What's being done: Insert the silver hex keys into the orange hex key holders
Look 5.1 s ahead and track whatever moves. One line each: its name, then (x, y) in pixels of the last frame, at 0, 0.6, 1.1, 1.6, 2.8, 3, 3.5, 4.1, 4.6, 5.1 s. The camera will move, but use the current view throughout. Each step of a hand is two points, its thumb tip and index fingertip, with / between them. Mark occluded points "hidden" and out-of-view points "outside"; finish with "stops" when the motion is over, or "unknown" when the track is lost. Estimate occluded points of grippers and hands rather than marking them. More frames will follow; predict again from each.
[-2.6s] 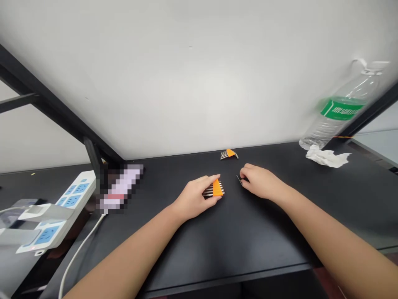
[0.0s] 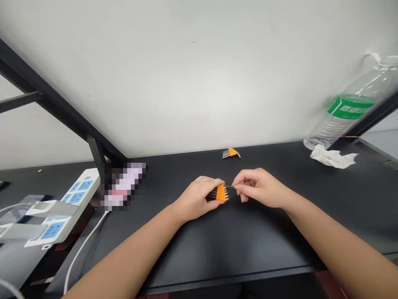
orange hex key holder: (221, 194) (227, 198) (199, 169) (194, 166) stops
orange hex key holder: (233, 152) (233, 152) (233, 152) (221, 172) (218, 183) (217, 180) (212, 181) (217, 187) (213, 183) (214, 187)
large silver hex key: hidden hidden hidden hidden hidden (227, 186) (225, 197) stops
silver hex key: hidden hidden hidden hidden (223, 183) (225, 180) (233, 175) (230, 184) (227, 194) (227, 194)
left hand: (223, 200)/(226, 184) (229, 205)/(231, 188) (202, 173)/(200, 164) (218, 186)/(217, 176) (221, 190)/(218, 178) (219, 188)/(216, 177) (215, 186)/(213, 177) (221, 191)/(219, 182) (218, 191)/(216, 184) (218, 192)/(218, 185)
right hand: (238, 188)/(237, 191) (227, 188)/(232, 189) (237, 168)/(233, 161) (227, 178)/(229, 176) (226, 186)/(227, 188) (229, 183)/(234, 185) (242, 173)/(246, 175) (231, 188)/(227, 184) (235, 180)/(232, 179) (231, 182)/(222, 183)

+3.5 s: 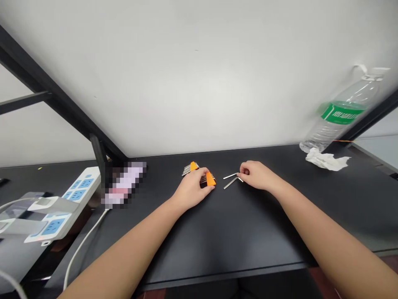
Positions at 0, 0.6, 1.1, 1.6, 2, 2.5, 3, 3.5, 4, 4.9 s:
orange hex key holder: (210, 179) (215, 184) (212, 182) (213, 185) (210, 182) (211, 182) (211, 182) (210, 180) (217, 188) (213, 183)
silver hex key: (231, 175) (228, 183) (224, 192) stops
silver hex key: hidden (222, 183) (222, 177) (222, 185) (223, 194) stops
silver hex key: hidden hidden hidden (221, 182) (231, 180) (226, 190) (226, 193) stops
silver hex key: hidden hidden hidden hidden hidden hidden (226, 178) (227, 190) stops
thin silver hex key: hidden hidden hidden hidden hidden hidden hidden hidden (222, 183) (228, 190)
left hand: (213, 186)/(212, 177) (219, 191)/(217, 182) (216, 191)/(214, 184) (216, 192)/(216, 185) (214, 189)/(213, 181) (216, 190)/(214, 182) (214, 189)/(213, 181) (213, 188)/(211, 183) (222, 195)/(218, 189) (218, 192)/(216, 183)
right hand: (240, 174)/(243, 176) (228, 188)/(225, 184) (233, 180)/(229, 180) (229, 182)/(220, 183) (241, 178)/(239, 181) (237, 191)/(234, 193) (236, 178)/(233, 180) (239, 196)/(234, 195) (226, 186)/(225, 187) (236, 190)/(238, 193)

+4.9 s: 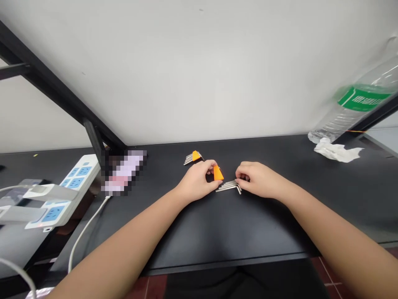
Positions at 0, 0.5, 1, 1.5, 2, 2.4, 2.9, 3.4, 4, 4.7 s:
orange hex key holder: (218, 174) (223, 179) (216, 174) (218, 175) (224, 179) (222, 177) (214, 169) (215, 168) (214, 169) (221, 175)
large silver hex key: (226, 189) (226, 189) (226, 189) (226, 189) (226, 189) (226, 189) (226, 189) (235, 179) (238, 185) (231, 178)
thin silver hex key: hidden (227, 173) (231, 166) (232, 182) (232, 181) (232, 181) (232, 181) hidden hidden hidden
thin silver hex key: hidden hidden hidden hidden (228, 172) (229, 169) (234, 179) hidden hidden hidden
left hand: (221, 182)/(219, 174) (227, 186)/(225, 178) (219, 183)/(219, 173) (220, 183)/(219, 174) (227, 189)/(225, 179) (224, 185)/(224, 172) (218, 175)/(216, 163) (218, 176)/(216, 164) (215, 177)/(213, 165) (221, 184)/(220, 172)
right hand: (240, 181)/(241, 184) (229, 176)/(226, 177) (242, 170)/(237, 169) (243, 180)/(238, 185) (232, 176)/(228, 177) (235, 172)/(231, 171) (239, 181)/(238, 181) (243, 180)/(241, 180) (245, 182)/(244, 184) (233, 180)/(227, 182)

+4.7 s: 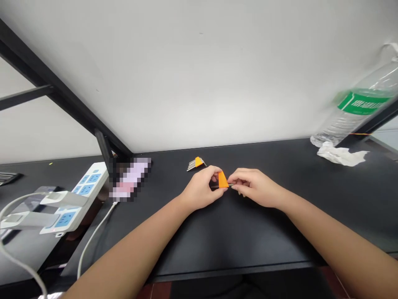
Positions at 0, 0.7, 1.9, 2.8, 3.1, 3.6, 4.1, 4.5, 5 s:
orange hex key holder: (223, 180) (220, 178) (222, 182) (219, 180) (213, 176) (213, 176) (214, 180) (216, 180) (220, 183)
silver hex key: (230, 193) (230, 193) hidden hidden (236, 181) (237, 180) (230, 183) (226, 181) (226, 183)
left hand: (223, 190)/(222, 178) (221, 187)/(221, 173) (225, 190)/(225, 181) (221, 186)/(224, 174) (214, 182)/(218, 170) (215, 184)/(219, 173) (216, 186)/(221, 174) (217, 187)/(222, 174) (222, 189)/(225, 179)
right hand: (235, 186)/(229, 187) (246, 185)/(247, 189) (234, 187)/(231, 190) (234, 185)/(231, 188) (246, 179)/(244, 183) (246, 183)/(247, 186) (242, 182)/(242, 185) (236, 183)/(234, 186) (232, 187)/(224, 185)

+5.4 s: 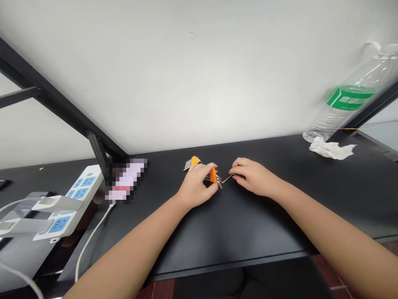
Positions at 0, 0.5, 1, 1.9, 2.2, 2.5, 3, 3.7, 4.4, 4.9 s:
orange hex key holder: (213, 175) (212, 173) (214, 178) (220, 180) (217, 177) (217, 177) (217, 178) (219, 180) (221, 181) (218, 177)
silver hex key: hidden hidden hidden hidden (238, 170) (238, 172) (234, 171) (226, 177) (225, 178) hidden
left hand: (215, 182)/(219, 168) (212, 181)/(217, 167) (216, 184)/(221, 171) (220, 186)/(225, 175) (218, 183)/(222, 170) (218, 183)/(222, 170) (218, 184)/(222, 171) (219, 184)/(222, 172) (224, 185)/(228, 169) (218, 182)/(223, 166)
right hand: (235, 176)/(229, 177) (240, 184)/(240, 187) (233, 175)/(228, 179) (228, 177)/(224, 180) (247, 169)/(245, 173) (246, 171)/(246, 176) (244, 172)/(242, 175) (236, 179)/(234, 184) (225, 178)/(227, 183) (249, 175)/(248, 177)

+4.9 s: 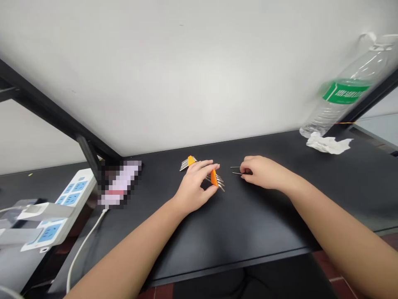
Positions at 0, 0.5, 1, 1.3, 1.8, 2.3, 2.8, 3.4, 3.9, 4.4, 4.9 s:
orange hex key holder: (214, 178) (214, 178) (216, 182) (217, 185) (221, 186) (217, 184) (216, 180) stops
thin silver hex key: (237, 173) (228, 176) (223, 177) (223, 181) (226, 180) hidden hidden hidden hidden hidden hidden
thin silver hex key: (235, 167) hidden hidden hidden hidden hidden (237, 168) (223, 176) (224, 172) stops
left hand: (214, 183)/(219, 167) (215, 184)/(220, 169) (216, 186)/(221, 171) (218, 189)/(222, 174) (224, 194)/(225, 181) (218, 189)/(224, 175) (215, 188)/(220, 166) (215, 185)/(218, 168) (217, 184)/(219, 170) stops
right hand: (246, 175)/(245, 177) (240, 182)/(240, 184) (233, 178)/(233, 183) (230, 180)/(228, 186) (225, 187)/(232, 182) (229, 172)/(235, 177) (245, 168)/(245, 171) (236, 177)/(235, 181) (234, 174)/(231, 178) stops

